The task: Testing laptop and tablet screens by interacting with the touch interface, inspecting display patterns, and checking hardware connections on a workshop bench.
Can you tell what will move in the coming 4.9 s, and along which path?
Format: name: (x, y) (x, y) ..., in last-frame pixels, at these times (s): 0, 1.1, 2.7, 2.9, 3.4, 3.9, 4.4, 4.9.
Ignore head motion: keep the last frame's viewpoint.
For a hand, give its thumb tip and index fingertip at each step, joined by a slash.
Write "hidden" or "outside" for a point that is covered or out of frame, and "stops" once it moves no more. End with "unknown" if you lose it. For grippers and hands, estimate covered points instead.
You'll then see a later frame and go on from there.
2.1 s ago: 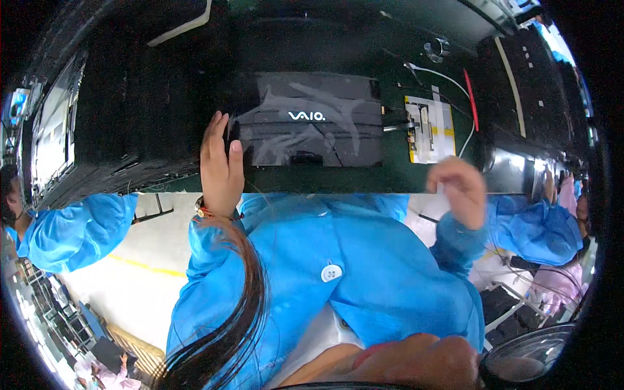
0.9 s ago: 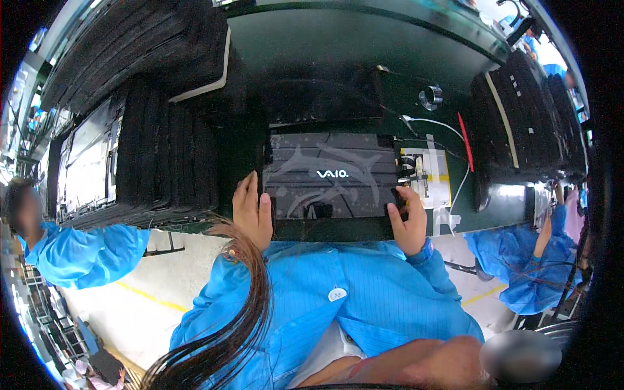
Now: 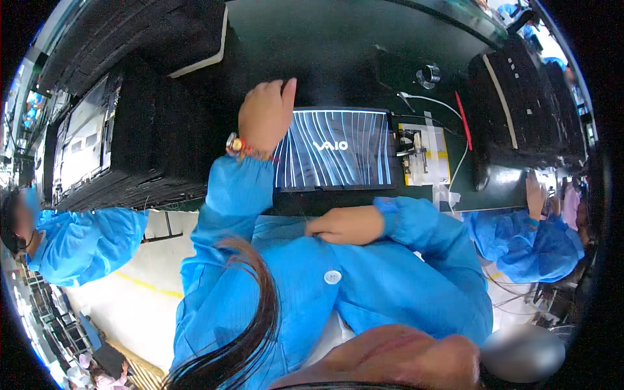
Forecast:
VAIO tablet touchscreen: (331, 149) (328, 152) (334, 142) (330, 146) (332, 145) (334, 139) (330, 128) (331, 130)
left hand: (292, 85)/(281, 90) (279, 95)/(263, 110) (254, 91)/(262, 83) (253, 92)/(262, 84) (254, 86)/(274, 86) (268, 105)/(279, 100) (249, 93)/(272, 91) (257, 96)/(271, 87)
right hand: (320, 243)/(316, 240) (374, 131)/(363, 122) (383, 170)/(372, 105) (378, 176)/(362, 113) (379, 157)/(380, 96) (384, 129)/(386, 100) (376, 124)/(387, 126) (368, 142)/(375, 139)

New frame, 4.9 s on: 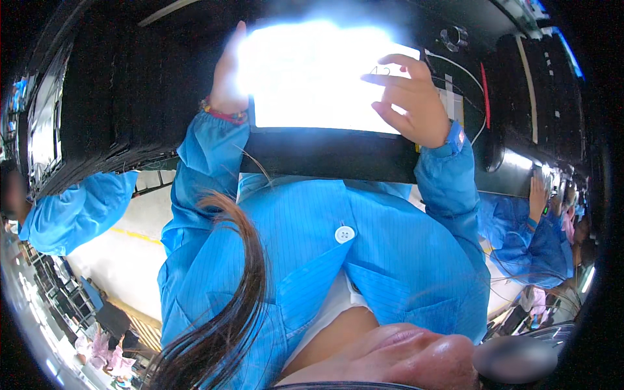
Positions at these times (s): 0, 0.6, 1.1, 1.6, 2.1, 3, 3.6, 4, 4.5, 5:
left hand: (244, 38)/(263, 28) (237, 33)/(269, 29) (243, 32)/(282, 30) (242, 33)/(275, 33) (250, 37)/(271, 36) (242, 28)/(279, 28) (248, 19)/(287, 26) (249, 20)/(286, 29) (248, 22)/(286, 32) (242, 30)/(271, 33)
right hand: (377, 101)/(386, 99) (402, 83)/(418, 93) (360, 118)/(375, 111) (384, 101)/(382, 105) (385, 102)/(385, 107) (384, 103)/(384, 105) (327, 155)/(328, 138) (309, 158)/(309, 144) (381, 113)/(383, 110) (437, 87)/(435, 81)

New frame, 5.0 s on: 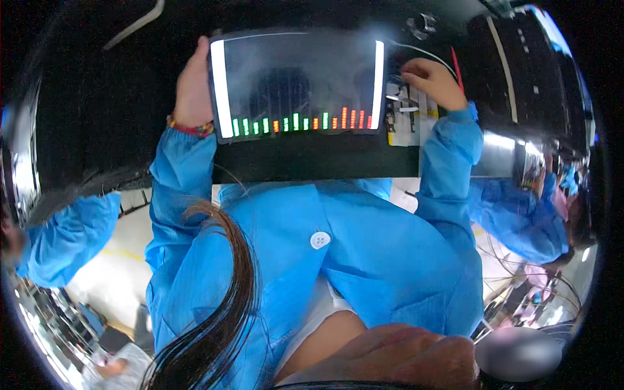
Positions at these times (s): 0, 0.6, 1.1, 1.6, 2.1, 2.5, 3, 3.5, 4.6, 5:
VAIO tablet touchscreen: (298, 84) (286, 82) (292, 74) (293, 75) (296, 75) (296, 74) (296, 75) (297, 69) (289, 78) (288, 75)
left hand: (203, 43)/(231, 42) (186, 47)/(220, 47) (190, 48)/(217, 45) (200, 41)/(226, 42) (200, 39)/(228, 37) (200, 37)/(231, 32) (200, 38)/(231, 38) (201, 39)/(233, 36) (204, 32)/(242, 32) (198, 39)/(232, 35)
right hand: (406, 76)/(404, 71) (381, 86)/(378, 68) (394, 68)/(395, 60) (406, 62)/(406, 51) (416, 77)/(414, 73) (416, 78)/(415, 76) (414, 79)/(413, 74) (326, 113)/(340, 86) (284, 161)/(290, 144) (243, 70)/(235, 37)

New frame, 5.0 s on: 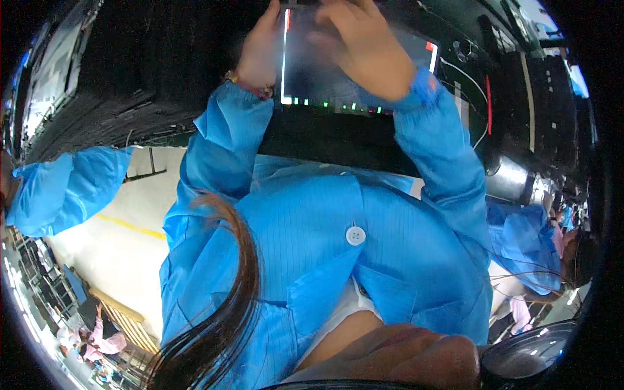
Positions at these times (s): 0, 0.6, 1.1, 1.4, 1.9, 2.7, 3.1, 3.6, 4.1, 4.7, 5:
VAIO tablet touchscreen: (351, 63) (355, 69) (357, 67) (354, 66) (353, 70) (353, 68) (359, 70) (361, 71) (358, 68) (367, 67) (371, 64)
clear protective film: hidden hidden hidden hidden (377, 95) hidden hidden (465, 98) (454, 98) stops
left hand: (271, 7)/(306, 12) (271, 17)/(291, 16) (306, 44)/(308, 19) (271, 11)/(293, 14) (260, 10)/(286, 13) (284, 29)/(297, 22) (314, 47)/(312, 23) (297, 13)/(316, 26) outside/(286, 9) outside/(330, 8) outside/(338, 7)
right hand: (321, 46)/(322, 13) (295, 46)/(282, 33) (396, 70)/(387, 31) (368, 105)/(350, 77) (422, 18)/(399, 25) (406, 89)/(404, 77) (368, 43)/(349, 24) (501, 66)/(504, 74) (508, 73)/(511, 85) (499, 71)/(503, 80) (502, 84)/(502, 86)

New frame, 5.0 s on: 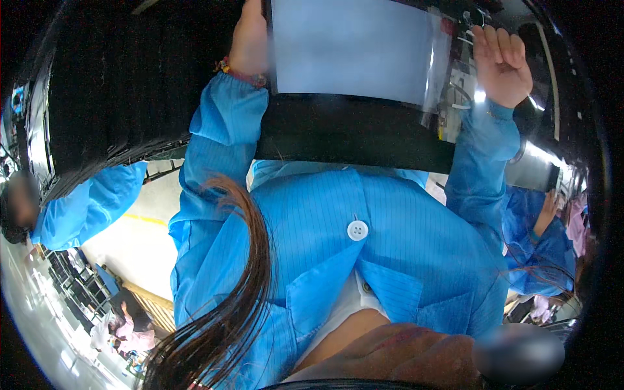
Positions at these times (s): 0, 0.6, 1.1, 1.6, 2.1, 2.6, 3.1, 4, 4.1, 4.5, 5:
VAIO tablet touchscreen: (357, 49) (361, 49) (358, 49) (357, 47) (356, 49) (360, 51) (358, 49) (338, 45) (332, 43) (325, 43) (323, 43)
clear protective film: (466, 78) (414, 84) (417, 96) hidden hidden hidden (351, 47) stops
white cable: (504, 75) (504, 75) (504, 75) (504, 75) (504, 75) (504, 75) (504, 75) (505, 70) (506, 69) (476, 47) (469, 43)
left hand: outside (291, 9)/outside outside outside outside outside outside outside outside stops
right hand: (517, 61)/(518, 64) (466, 72)/(463, 72) (477, 77)/(479, 78) (391, 59)/(393, 30) (435, 83)/(431, 76) (412, 117)/(411, 112) (385, 116)/(383, 106) (450, 60)/(445, 46) (444, 74)/(438, 62) (450, 75)/(444, 61) (444, 76)/(439, 64)

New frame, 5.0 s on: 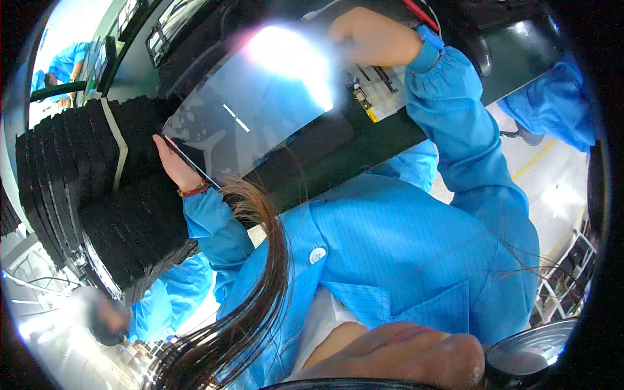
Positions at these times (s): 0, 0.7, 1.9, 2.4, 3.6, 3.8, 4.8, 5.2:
white cable: (330, 5) (327, 7) outside stops
right hand: (333, 61)/(321, 54) (334, 52)/(323, 47) (422, 22)/(419, 8) (465, 46)/(461, 25) (459, 40)/(455, 20) (460, 42)/(455, 21) (456, 35)/(462, 15) (457, 35)/(466, 17)

